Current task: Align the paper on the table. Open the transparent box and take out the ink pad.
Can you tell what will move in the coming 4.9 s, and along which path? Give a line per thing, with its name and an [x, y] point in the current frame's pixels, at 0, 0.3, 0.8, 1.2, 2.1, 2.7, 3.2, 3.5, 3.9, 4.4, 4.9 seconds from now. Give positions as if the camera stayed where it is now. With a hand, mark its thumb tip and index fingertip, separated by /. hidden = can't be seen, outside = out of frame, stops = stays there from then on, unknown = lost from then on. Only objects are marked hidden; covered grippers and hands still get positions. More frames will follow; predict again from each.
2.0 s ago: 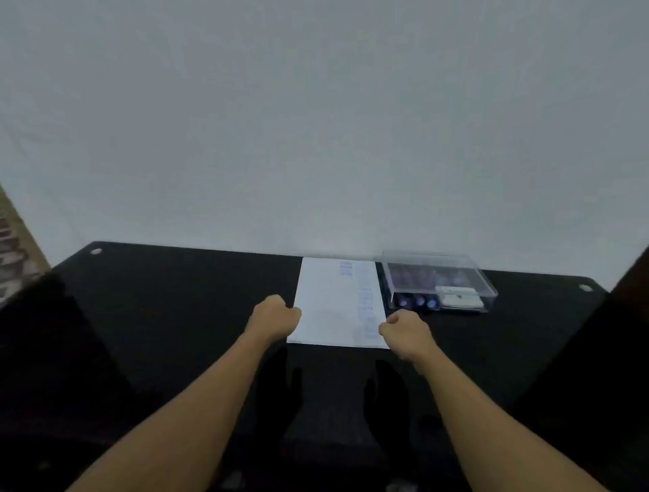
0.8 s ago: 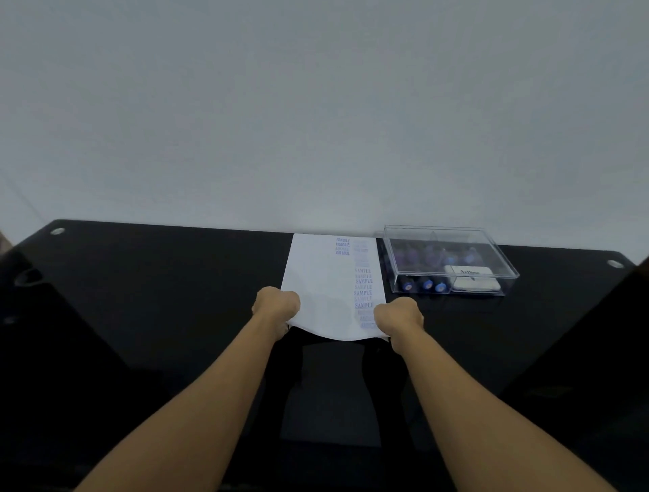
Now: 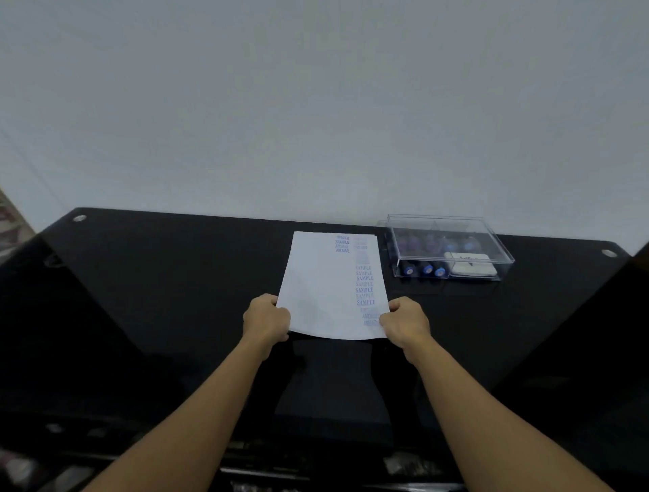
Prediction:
white stamped paper stack: [334, 284] [336, 307] [341, 338] [337, 341] stops
transparent compartment box: [446, 255] [446, 255] [446, 255] [446, 255] [446, 255] [446, 255] [443, 254] [442, 254] [453, 273] [470, 326] [486, 372]
clear plastic box lid: [446, 238] [446, 238] [446, 238] [446, 238] [446, 238] [446, 238] [444, 237] [444, 238] [455, 257] [474, 309] [492, 358]
Artline ink pad: [471, 265] [471, 265] [471, 265] [471, 265] [471, 265] [471, 265] [467, 265] [465, 265] [478, 285] [502, 342] [527, 395]
left hand: [276, 317]/[288, 308] [279, 358]/[296, 345] [292, 412]/[295, 385] [287, 421]/[287, 394] [287, 426]/[270, 394] [369, 293]/[364, 304] [415, 241]/[402, 231] [413, 250]/[409, 252] [423, 268]/[414, 271] [439, 327]/[424, 317] [455, 387]/[424, 346]
right hand: [390, 319]/[384, 313] [398, 349]/[389, 343] [412, 391]/[403, 385] [398, 404]/[400, 391] [380, 434]/[397, 395] [449, 323]/[449, 319] [486, 247]/[497, 237] [480, 252]/[484, 250] [494, 275]/[499, 266] [524, 344]/[533, 325] [553, 406]/[564, 382]

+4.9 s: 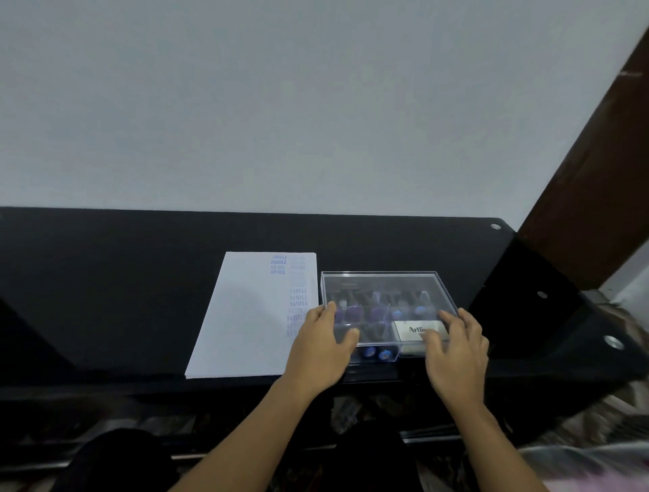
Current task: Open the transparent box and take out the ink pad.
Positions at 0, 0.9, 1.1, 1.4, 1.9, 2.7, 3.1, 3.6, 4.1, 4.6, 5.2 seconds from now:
clear plastic box lid: [390, 305] [396, 307] [395, 307] [395, 303] [336, 250] [160, 276] [151, 274] [151, 277] stops
left hand: [354, 325]/[334, 299] [366, 331]/[343, 303] [362, 326]/[350, 307] [355, 309]/[345, 284] [261, 252]/[252, 217] [75, 271]/[89, 276] [85, 279]/[92, 275] [94, 270]/[99, 274] [96, 267]/[97, 271] [180, 257]/[185, 261] [372, 280]/[373, 281]
right hand: [431, 333]/[440, 315] [440, 335]/[447, 317] [443, 326]/[449, 315] [451, 314]/[458, 304] [412, 272]/[410, 255] [241, 269]/[237, 270] [215, 276]/[210, 282] [206, 277]/[205, 279] [208, 278]/[207, 282] [268, 283]/[268, 290] [424, 292]/[424, 307]

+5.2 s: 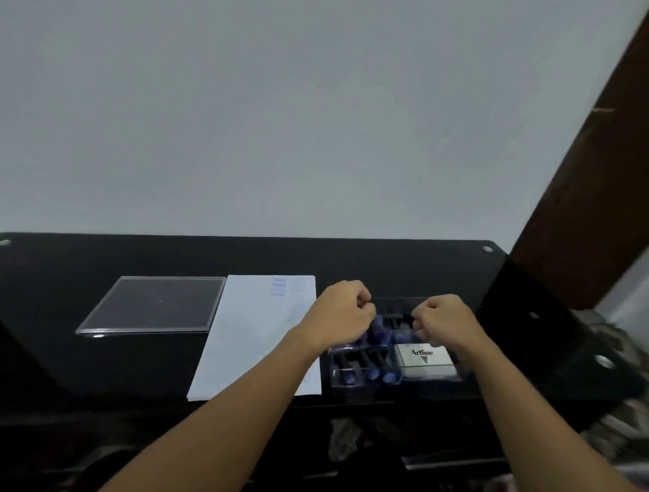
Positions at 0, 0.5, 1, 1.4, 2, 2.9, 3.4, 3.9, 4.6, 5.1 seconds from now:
Artline ink pad: [425, 359] [425, 359] [422, 360] [426, 353] [434, 320] [212, 329] [148, 354] [161, 353] stops
left hand: [370, 302]/[371, 303] [412, 353]/[402, 329] [412, 353]/[404, 333] [412, 353]/[405, 342] [404, 320]/[399, 309] [169, 328]/[190, 314] [106, 354]/[127, 347] [121, 344]/[132, 335] [97, 337]/[128, 348] [108, 343]/[126, 357]
right hand: [420, 314]/[420, 329] [432, 323]/[437, 338] [423, 332]/[426, 333] [435, 320]/[442, 327] [462, 315]/[458, 302] [228, 348]/[230, 318] [162, 367]/[158, 347] [164, 367]/[178, 341] [191, 325]/[187, 339] [187, 332]/[181, 335]

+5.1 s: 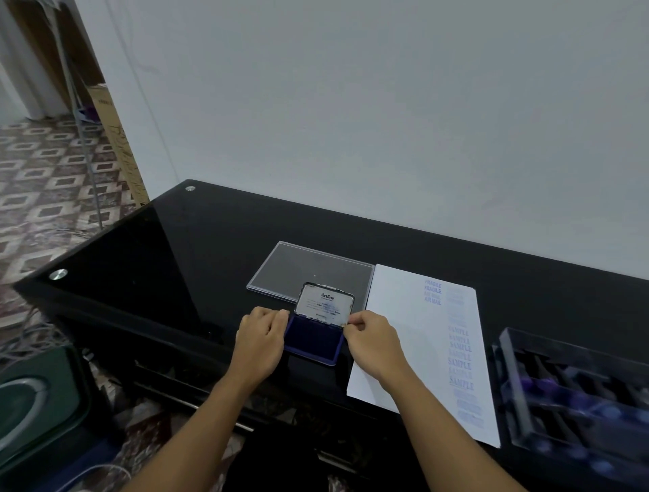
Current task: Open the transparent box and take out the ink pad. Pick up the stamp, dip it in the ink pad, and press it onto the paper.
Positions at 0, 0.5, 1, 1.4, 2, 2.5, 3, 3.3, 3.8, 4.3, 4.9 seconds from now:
black stamp with blue top: hidden hidden hidden hidden hidden [593, 431] [541, 371] [431, 345] [334, 331] [307, 321] [304, 330]
left hand: [280, 310]/[290, 327] [304, 314]/[309, 313] [467, 334]/[464, 324] [551, 388]/[547, 374] [554, 409]/[546, 370] [569, 407]/[546, 359] [445, 350]/[432, 315] [336, 323]/[332, 307] [266, 315]/[261, 303] [268, 316]/[259, 296] [268, 317]/[259, 298]
right hand: [351, 322]/[343, 322] [383, 331]/[372, 327] [533, 373]/[515, 372] [620, 408]/[603, 411] [583, 426]/[581, 430] [598, 421]/[594, 420] [547, 377]/[555, 368] [439, 346]/[440, 346] [327, 328]/[330, 332] [298, 314]/[304, 312] [297, 319]/[300, 315]

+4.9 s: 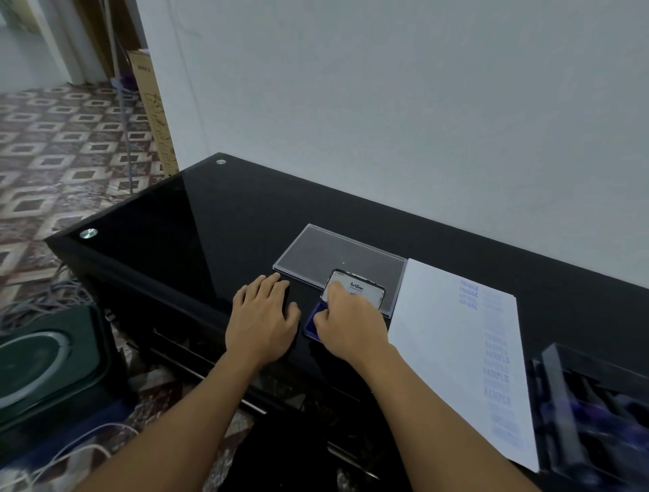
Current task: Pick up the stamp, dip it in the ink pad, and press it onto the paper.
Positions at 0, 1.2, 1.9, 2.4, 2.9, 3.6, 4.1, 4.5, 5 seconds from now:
black stamp with blue top: [332, 319] [330, 321] [411, 315] [491, 308] [475, 299] [472, 304] [473, 305] [474, 300] [502, 274]
left hand: [293, 301]/[285, 280] [292, 300]/[285, 280] [350, 285]/[351, 267] [441, 298]/[439, 286] [436, 306]/[428, 300] [435, 307]/[428, 297] stops
right hand: [325, 307]/[328, 302] [325, 302]/[329, 299] [406, 306]/[414, 314] [489, 297]/[494, 307] [470, 290]/[479, 296] [467, 292]/[474, 294] [470, 297]/[475, 298] [467, 291]/[475, 295] [496, 267]/[502, 275]

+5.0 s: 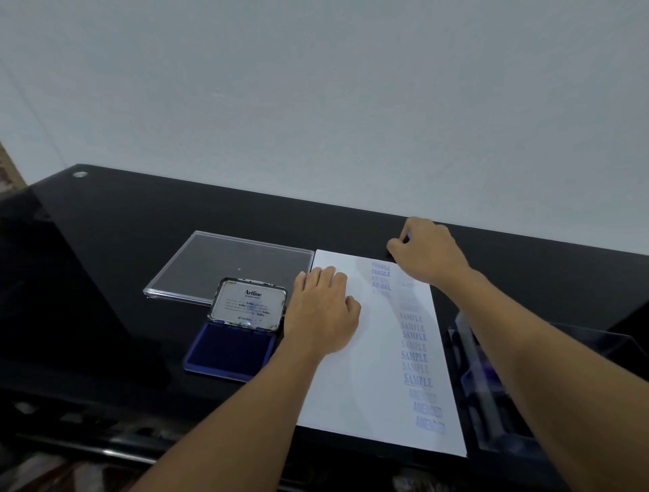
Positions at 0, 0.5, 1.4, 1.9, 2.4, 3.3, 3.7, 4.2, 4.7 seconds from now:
black stamp with blue top: [404, 246] [408, 250] [434, 266] [287, 330] [236, 339] [232, 343] [233, 335] [233, 341] [275, 326]
left hand: [347, 295]/[342, 283] [348, 295]/[342, 285] [318, 278]/[307, 281] [171, 327]/[174, 319] [169, 333]/[164, 309] [170, 334]/[165, 312] [170, 335]/[165, 314] [170, 334]/[166, 310] [195, 315]/[195, 298]
right hand: [397, 240]/[404, 247] [402, 244]/[408, 249] [428, 254]/[435, 262] [275, 322]/[288, 325] [224, 328]/[232, 324] [226, 327]/[228, 328] [222, 321]/[224, 322] [227, 323]/[228, 326] [267, 314]/[277, 320]

